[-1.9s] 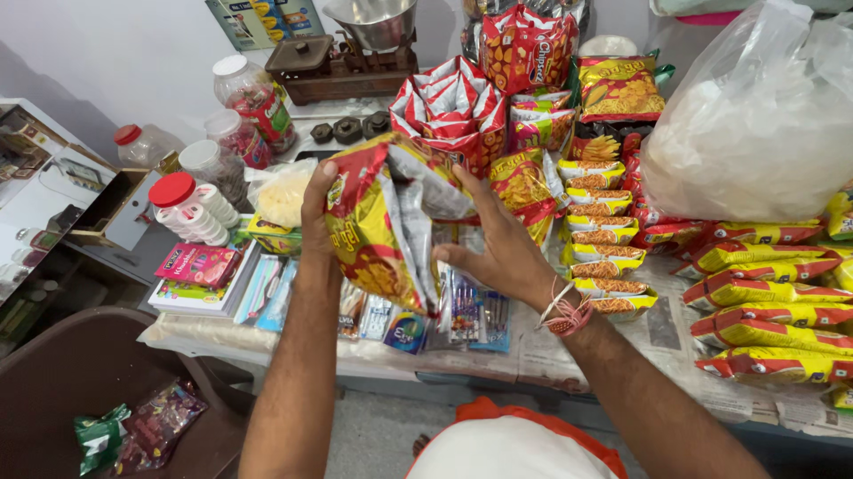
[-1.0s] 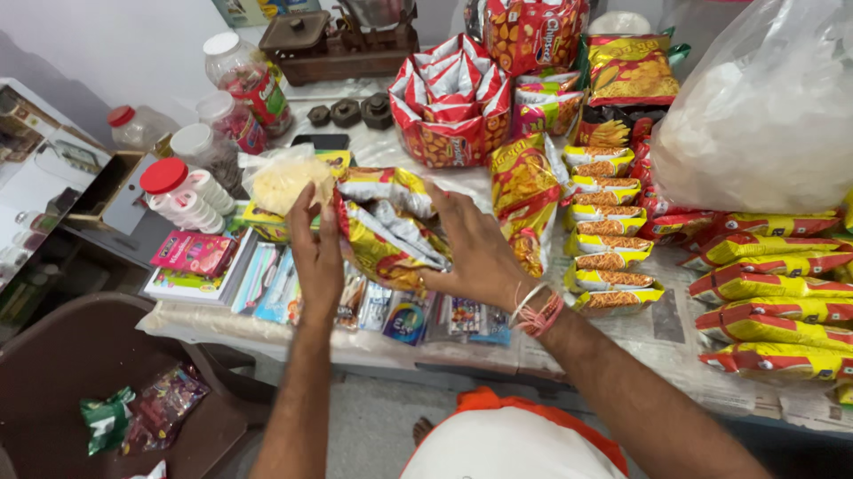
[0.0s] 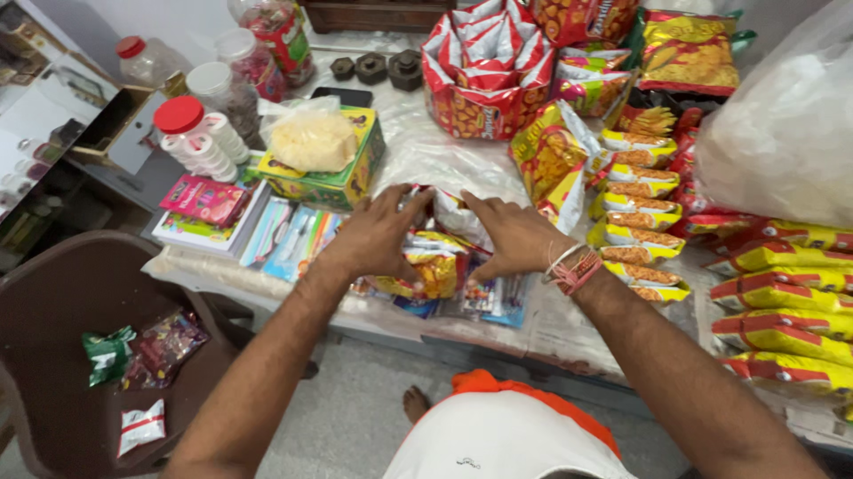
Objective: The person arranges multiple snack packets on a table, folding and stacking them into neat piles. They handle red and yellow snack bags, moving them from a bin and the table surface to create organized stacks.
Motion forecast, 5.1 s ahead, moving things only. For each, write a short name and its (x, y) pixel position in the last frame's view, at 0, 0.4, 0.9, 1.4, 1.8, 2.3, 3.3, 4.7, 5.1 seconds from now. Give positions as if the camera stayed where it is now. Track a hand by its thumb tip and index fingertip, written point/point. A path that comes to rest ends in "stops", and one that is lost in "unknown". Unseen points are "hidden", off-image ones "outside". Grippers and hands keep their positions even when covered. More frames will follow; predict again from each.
strip of red and yellow snack packets: (433, 246) (445, 239) (442, 200) (426, 187) (432, 181) (464, 228) (488, 206) (521, 115) (507, 172)
left hand: (413, 285)/(429, 190) (425, 271)/(430, 219) (417, 231)/(397, 183) (401, 220)/(369, 181) (397, 222)/(363, 186) (400, 255)/(390, 204) (423, 220)/(432, 167) (499, 108)/(517, 97) (474, 114)/(514, 118)
right hand: (477, 278)/(469, 189) (500, 254)/(496, 205) (505, 203)/(508, 177) (516, 222)/(515, 166) (565, 194)/(560, 167) (561, 188)/(550, 175) (572, 151)/(596, 152) (498, 186)/(515, 126) (554, 158)/(546, 151)

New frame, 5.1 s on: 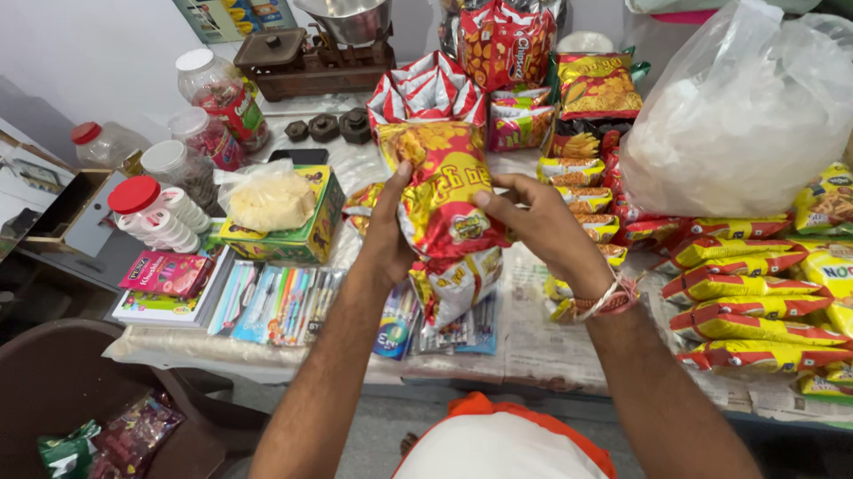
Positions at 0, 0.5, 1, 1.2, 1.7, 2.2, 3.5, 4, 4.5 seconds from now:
strip of red and yellow snack packets: (444, 213) (456, 231) (445, 233) (448, 236) (469, 245) (476, 231) (459, 240) (477, 247) (492, 249)
left hand: (403, 167)/(443, 164) (420, 194)/(382, 186) (451, 246)/(410, 200) (433, 238)/(422, 206) (424, 184)/(412, 175) (421, 135)/(416, 148) (446, 173)/(449, 153) (473, 221)/(473, 194) (503, 257)/(484, 229)
right hand: (480, 196)/(475, 190) (497, 193)/(481, 199) (478, 210)/(485, 186) (485, 210)/(490, 179) (503, 162)/(506, 135) (506, 120)/(504, 102) (481, 193)/(466, 183) (508, 160)/(484, 182) (524, 215)/(500, 213)

